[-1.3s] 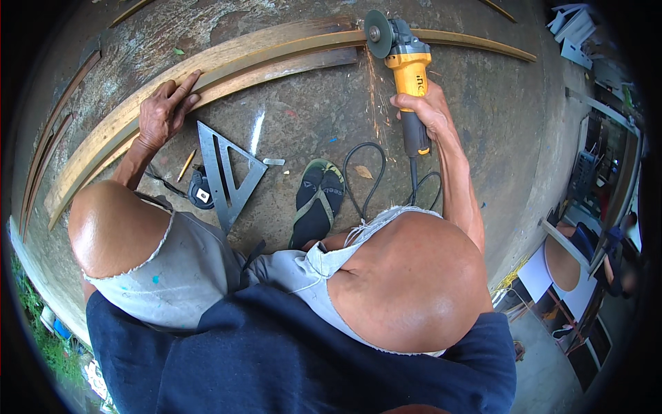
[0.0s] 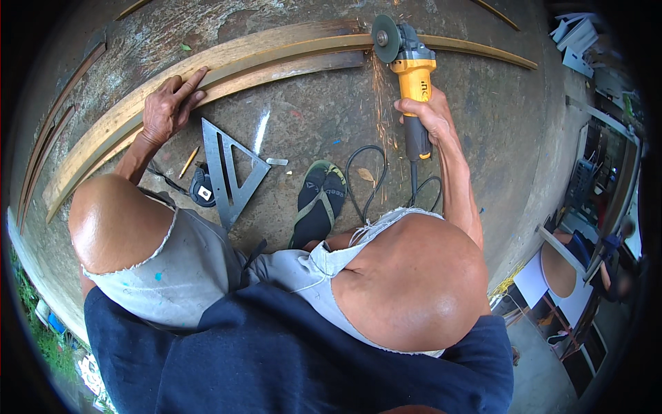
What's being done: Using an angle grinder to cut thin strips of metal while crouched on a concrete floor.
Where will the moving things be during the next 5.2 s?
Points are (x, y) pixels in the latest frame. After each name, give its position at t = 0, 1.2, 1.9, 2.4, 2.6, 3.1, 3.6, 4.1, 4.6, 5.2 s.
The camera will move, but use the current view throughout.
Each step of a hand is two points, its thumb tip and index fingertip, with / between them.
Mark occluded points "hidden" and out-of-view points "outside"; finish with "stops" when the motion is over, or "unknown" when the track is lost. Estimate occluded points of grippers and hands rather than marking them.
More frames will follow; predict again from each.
left hand: (200, 93)/(206, 66) (200, 93)/(205, 66) (187, 95)/(192, 69) stops

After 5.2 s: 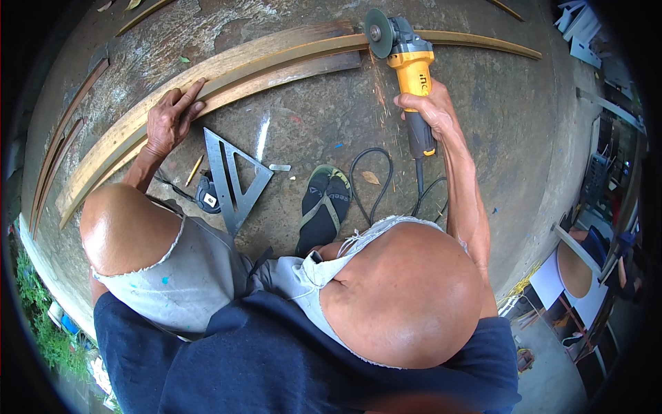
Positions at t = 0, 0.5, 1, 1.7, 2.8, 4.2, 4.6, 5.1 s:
yellow angle grinder: (413, 77) (415, 77) (429, 84) (437, 101) (413, 82) (414, 79) (417, 82) (423, 91)
right hand: (398, 101)/(405, 89) (400, 103)/(408, 91) (410, 105)/(418, 91) (418, 123)/(425, 111) (396, 104)/(405, 93) (399, 105)/(406, 90) (401, 106)/(409, 92) (407, 112)/(414, 102)

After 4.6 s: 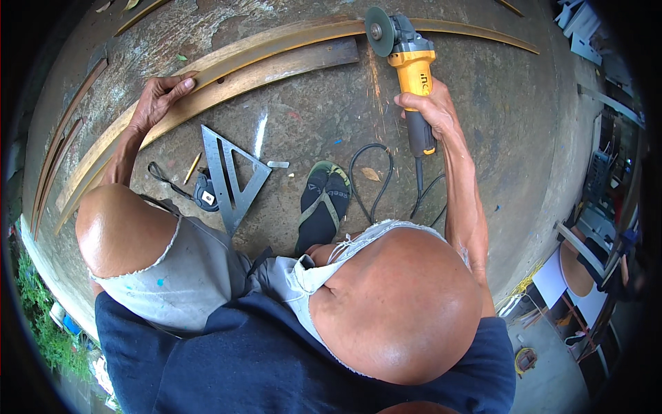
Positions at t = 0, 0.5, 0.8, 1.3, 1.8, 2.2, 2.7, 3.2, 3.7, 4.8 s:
yellow angle grinder: (414, 76) (420, 84) (459, 101) (479, 112) (475, 112) (470, 121) (455, 135) (447, 147) (440, 143) (442, 144)
long rusty metal angle bar: (304, 36) (306, 36) (305, 39) (313, 39) (313, 39) (313, 39) (313, 39) (313, 39) (313, 39) (323, 29)
left hand: (193, 84)/(194, 82) (192, 86)/(191, 77) (193, 96)/(188, 76) (270, 106)/(312, 79) (372, 168)/(415, 125) (370, 181)/(413, 152) (428, 152)/(409, 164) (428, 169)/(408, 173) (413, 166)/(383, 157) (174, 101)/(167, 81)
right hand: (398, 100)/(406, 86) (404, 106)/(411, 95) (443, 111)/(441, 105) (488, 106)/(474, 96) (484, 102)/(467, 94) (475, 111)/(463, 105) (455, 134)/(444, 121) (454, 146)/(439, 136) (467, 110)/(469, 114) (476, 32)/(466, 17)

